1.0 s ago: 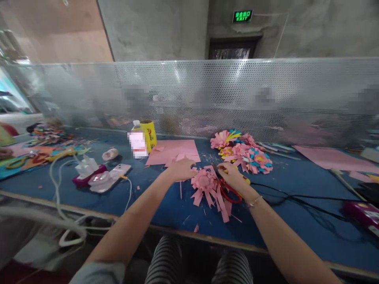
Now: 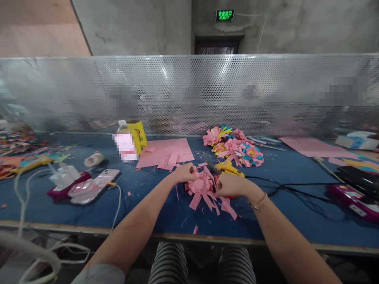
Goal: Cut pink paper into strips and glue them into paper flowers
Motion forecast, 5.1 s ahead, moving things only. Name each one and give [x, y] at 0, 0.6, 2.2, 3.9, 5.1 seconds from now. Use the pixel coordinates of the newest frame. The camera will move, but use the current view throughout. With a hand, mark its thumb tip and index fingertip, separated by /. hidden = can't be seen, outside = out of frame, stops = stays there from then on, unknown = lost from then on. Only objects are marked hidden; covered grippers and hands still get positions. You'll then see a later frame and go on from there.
red and yellow scissors: [214, 170] [225, 191] [212, 180] hidden [206, 187]
pink paper strip: hidden [197, 158] [177, 145] [194, 151] [189, 152]
left hand: [194, 177]/[194, 173] [203, 164]/[198, 169] [180, 146]/[176, 150] [191, 155]/[188, 156] [193, 161]/[189, 155]
right hand: [217, 193]/[223, 194] [209, 172]/[211, 177] [203, 176]/[205, 171] unknown

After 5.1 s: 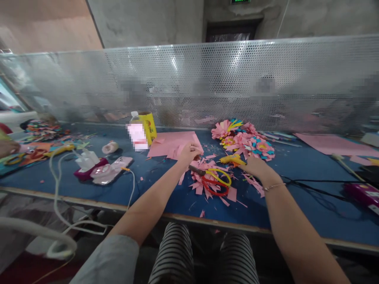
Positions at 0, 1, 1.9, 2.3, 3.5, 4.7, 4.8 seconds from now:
yellow glue gun: [233, 160] [236, 143] [237, 141] [236, 141] [232, 157] [245, 165] [245, 165]
pink paper strip: [197, 144] [200, 143] [211, 152] [211, 152] [207, 150] [215, 155] [215, 155]
left hand: [201, 153]/[198, 147] [203, 154]/[203, 151] [210, 159]/[208, 158] [211, 161]/[209, 159] [208, 154]/[207, 155] [216, 162]/[214, 165] [216, 161]/[214, 164]
right hand: [238, 165]/[241, 162] [241, 154]/[239, 149] [236, 150]/[243, 146] [236, 150]/[242, 146] [233, 160]/[237, 155] [216, 156]/[213, 154] [216, 156]/[213, 154]

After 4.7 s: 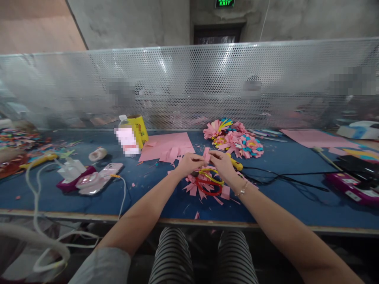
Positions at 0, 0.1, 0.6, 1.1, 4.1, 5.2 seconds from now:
yellow glue gun: [236, 164] [236, 164] [236, 164] [236, 164] [224, 142] [222, 146]
pink paper strip: [207, 155] [207, 156] [205, 155] [204, 154] [198, 150] [197, 149]
left hand: [207, 163]/[206, 166] [207, 162]/[206, 164] [207, 159]/[205, 162] [206, 157]/[203, 162] [199, 154]/[196, 157] [199, 153]/[197, 156]
right hand: [208, 156]/[205, 154] [208, 156]/[205, 155] [207, 157]/[204, 156] [207, 156]/[204, 156] [221, 152]/[226, 146] [222, 155]/[227, 150]

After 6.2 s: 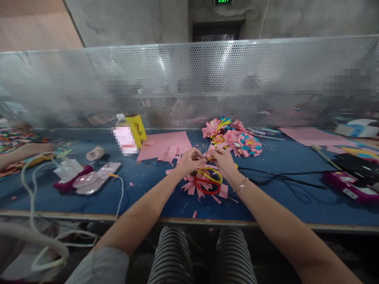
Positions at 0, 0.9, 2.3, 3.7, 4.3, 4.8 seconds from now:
red and yellow scissors: [206, 177] [207, 168] [160, 159] stops
pink fringed paper flower: [197, 181] [197, 181] [194, 161] [191, 149] [196, 150] [201, 153]
pink paper strip: [207, 155] [221, 149] [219, 151] [214, 149] [207, 152] hidden
left hand: [207, 161]/[204, 158] [202, 172]/[203, 164] [189, 160]/[188, 154] [187, 151]/[182, 144] [189, 151]/[192, 153] [194, 155]/[197, 158]
right hand: [208, 150]/[212, 154] [221, 145]/[225, 149] [218, 147]/[222, 153] [212, 151]/[214, 152] [213, 153]/[208, 152] [206, 159]/[199, 159]

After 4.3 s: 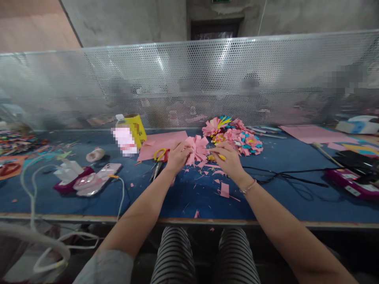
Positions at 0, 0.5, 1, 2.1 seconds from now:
pink fringed paper flower: [196, 149] [202, 152] [201, 163] [205, 166]
left hand: [190, 151]/[193, 153] [194, 155]/[198, 157] [198, 164]/[197, 160] [198, 164]/[197, 163]
right hand: [214, 153]/[209, 152] [207, 158]/[200, 158] [208, 166]/[199, 162] [208, 155]/[205, 155]

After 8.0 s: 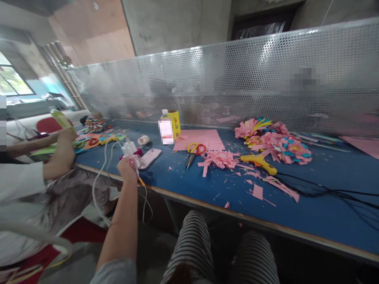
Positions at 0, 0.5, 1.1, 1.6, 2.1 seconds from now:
small shiny pink device: hidden [144, 164] [151, 166] [159, 165] [160, 165]
white charging plug: hidden hidden [159, 161] [165, 159] [171, 155]

